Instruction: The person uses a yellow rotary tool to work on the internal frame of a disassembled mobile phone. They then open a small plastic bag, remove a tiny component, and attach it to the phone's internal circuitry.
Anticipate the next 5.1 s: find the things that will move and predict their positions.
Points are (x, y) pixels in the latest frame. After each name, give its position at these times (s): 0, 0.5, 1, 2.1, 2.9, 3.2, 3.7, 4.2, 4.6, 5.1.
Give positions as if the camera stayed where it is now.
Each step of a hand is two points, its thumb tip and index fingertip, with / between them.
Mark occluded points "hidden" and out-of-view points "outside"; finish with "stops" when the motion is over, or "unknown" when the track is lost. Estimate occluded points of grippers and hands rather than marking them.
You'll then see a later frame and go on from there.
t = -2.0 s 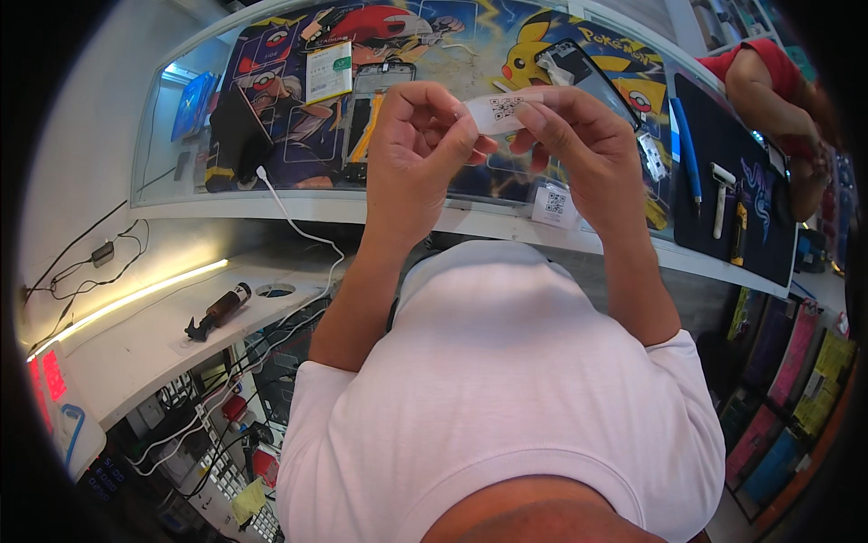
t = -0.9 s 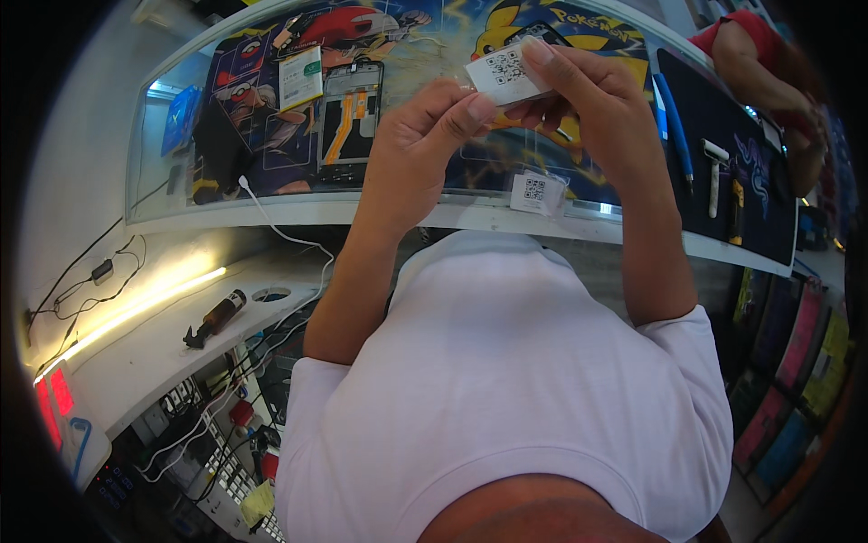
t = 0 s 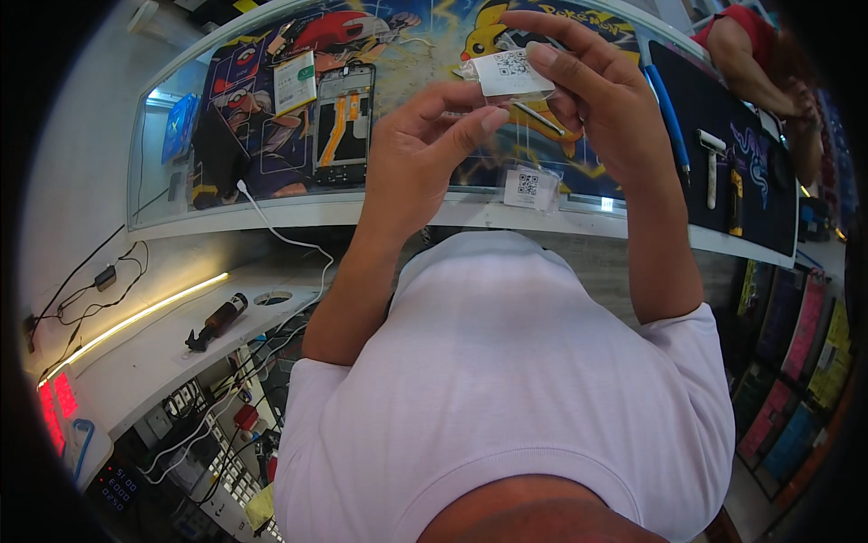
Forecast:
small clear plastic bag with QR label: (510, 75) (529, 81) (507, 86) stops
tiny orange flex cable component: hidden (469, 101) (466, 144) (450, 119) (460, 150) (458, 152) (461, 134) (464, 128) (471, 117) (482, 115)
left hand: (499, 118)/(495, 98) (457, 128)/(462, 111) (442, 170)/(459, 168) (449, 141)/(439, 128) (436, 154)/(443, 146) (423, 156)/(417, 144) (438, 136)/(428, 112) (448, 143)/(441, 126) (444, 134)/(448, 118) (452, 136)/(457, 116)
right hand: (551, 39)/(512, 28) (565, 55)/(530, 41) (503, 115)/(476, 125) (462, 125)/(454, 103) (470, 157)/(463, 147) (469, 155)/(465, 145) (474, 143)/(468, 125) (475, 145)/(471, 118) (488, 124)/(486, 102) (496, 141)/(490, 114)

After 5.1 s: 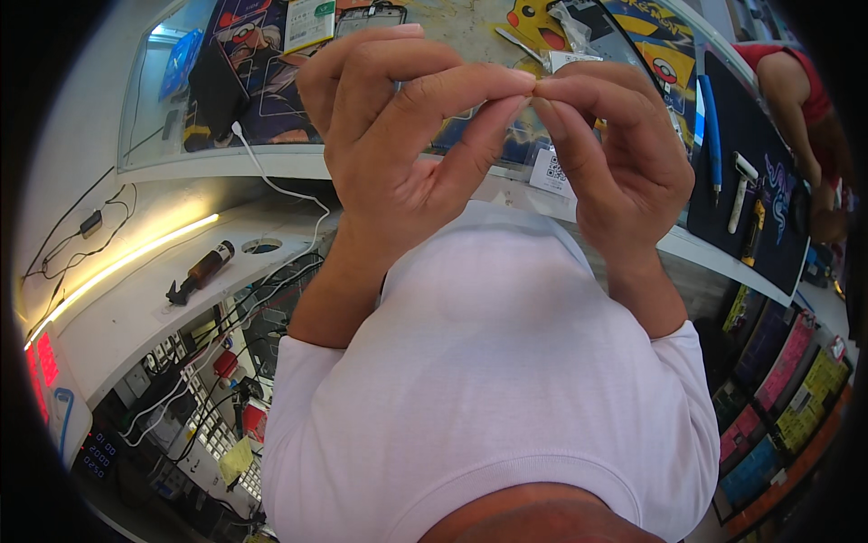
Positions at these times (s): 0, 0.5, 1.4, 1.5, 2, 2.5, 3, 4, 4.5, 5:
tiny orange flex cable component: (536, 86) (536, 86) (559, 54) (557, 57) (536, 85) (528, 91) (536, 87) (533, 84) (539, 86) (543, 85)
left hand: (493, 102)/(508, 81) (490, 101)/(504, 81) (507, 85)/(492, 61) (531, 97)/(517, 72) (509, 97)/(504, 81) (494, 90)/(491, 56) (502, 96)/(488, 69) (499, 102)/(506, 78) (499, 104)/(517, 78) (481, 89)/(497, 58)
right hand: (546, 119)/(547, 87) (545, 115)/(551, 85) (607, 71)/(567, 50) (608, 70)/(567, 49) (583, 93)/(554, 64) (557, 104)/(542, 84) (550, 110)/(557, 76) (527, 124)/(540, 93) (535, 121)/(544, 93) (538, 116)/(547, 86)

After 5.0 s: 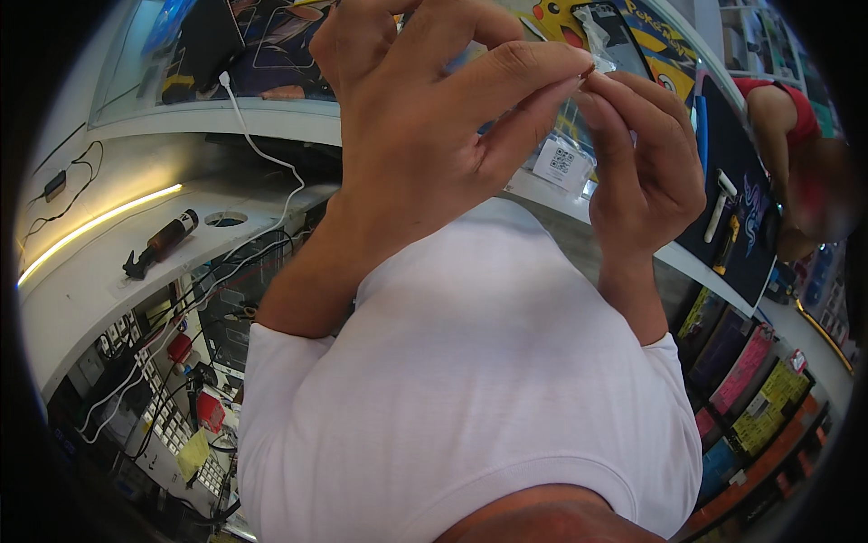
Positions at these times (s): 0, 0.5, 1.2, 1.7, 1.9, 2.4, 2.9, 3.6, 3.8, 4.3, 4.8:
tiny orange flex cable component: (586, 76) (587, 74) (591, 71) (595, 71) (597, 69) (600, 66) (600, 57) (592, 62) stops
left hand: (516, 67)/(550, 40) (502, 72)/(525, 47) (495, 68)/(517, 43) (542, 74)/(570, 42) (545, 69)/(578, 42) (548, 64)/(580, 29) (549, 62)/(577, 33) (517, 69)/(559, 37) (517, 63)/(557, 32) (528, 69)/(556, 51) (522, 58)/(553, 36)
right hand: (574, 104)/(591, 77) (586, 103)/(596, 72) (579, 107)/(597, 76) (588, 107)/(603, 74) (589, 103)/(606, 75) (595, 102)/(608, 70) (601, 96)/(608, 68) (623, 90)/(599, 53) (608, 89)/(599, 56) (589, 92)/(607, 57) (588, 92)/(608, 62)

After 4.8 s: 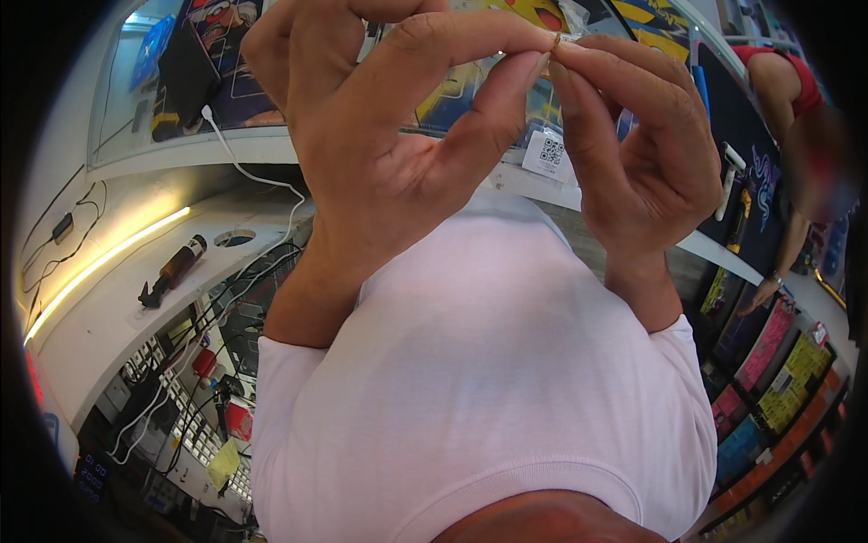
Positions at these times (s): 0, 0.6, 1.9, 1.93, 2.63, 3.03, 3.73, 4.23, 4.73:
tiny orange flex cable component: (555, 45) (553, 42) (535, 61) (534, 61) (542, 41) (544, 43) (545, 45) (551, 65) (558, 39)
left hand: (482, 54)/(505, 26) (494, 62)/(509, 30) (432, 29)/(526, 27) (434, 30)/(528, 27) (460, 25)/(539, 16) (470, 28)/(553, 27) (462, 29)/(546, 23) (502, 37)/(544, 20) (543, 59)/(542, 16)
right hand: (558, 81)/(571, 45) (559, 78)/(570, 46) (566, 70)/(578, 27) (565, 71)/(578, 27) (568, 68)/(589, 26) (571, 66)/(589, 30) (572, 67)/(589, 30) (566, 61)/(595, 17) (566, 62)/(589, 40)

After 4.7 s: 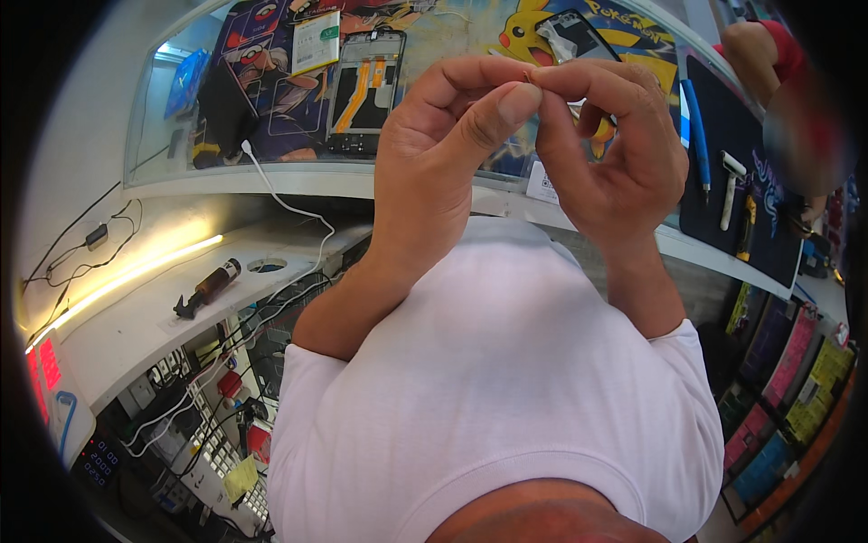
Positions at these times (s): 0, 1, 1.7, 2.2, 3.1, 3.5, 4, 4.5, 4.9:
tiny orange flex cable component: (530, 79) (531, 69) (424, 73) (357, 86) (371, 81) (458, 82) (561, 105) (590, 129) (589, 122)
left hand: (516, 99)/(517, 61) (501, 86)/(503, 63) (309, 98)/(304, 80) (340, 98)/(339, 79) (350, 90)/(344, 78) (368, 104)/(316, 89) (385, 116)/(313, 79) (380, 107)/(307, 82) (335, 78)/(330, 76)
right hand: (543, 97)/(554, 76) (558, 99)/(557, 78) (488, 89)/(485, 79) (368, 64)/(362, 101) (388, 98)/(388, 81) (466, 95)/(468, 88) (578, 124)/(578, 113) (601, 148)/(599, 137) (598, 142)/(590, 128)

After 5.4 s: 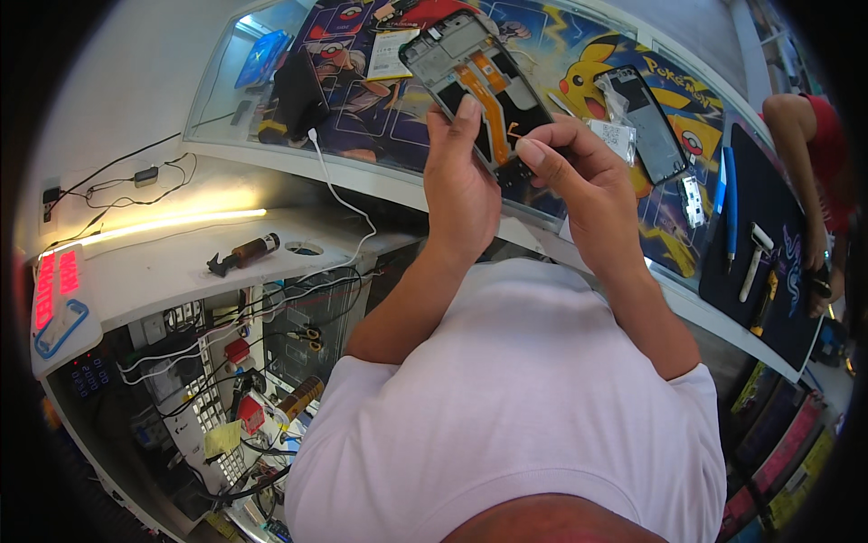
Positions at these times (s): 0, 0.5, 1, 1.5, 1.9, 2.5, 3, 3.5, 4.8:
tiny orange flex cable component: (514, 132) (569, 137) (498, 157) (492, 157) (488, 155) (491, 149) (527, 143) (563, 140) (545, 161)
phone internal frame with orange ribbon cables: (479, 98) (519, 146) (461, 109) (441, 129) (439, 130) (516, 89) (575, 82) (543, 87) (520, 129)
left hand: (454, 100)/(476, 79) (455, 112)/(510, 109) (427, 102)/(474, 83) (423, 123)/(461, 98) (443, 131)/(469, 101) (456, 136)/(451, 83) (504, 119)/(492, 61) (543, 103)/(559, 82) (487, 122)/(535, 110)
right hand: (531, 154)/(529, 148) (586, 155)/(592, 145) (515, 184)/(527, 169) (511, 170)/(525, 165) (499, 153)/(517, 162) (516, 176)/(533, 163) (583, 175)/(591, 159) (589, 158)/(584, 122) (573, 170)/(575, 138)

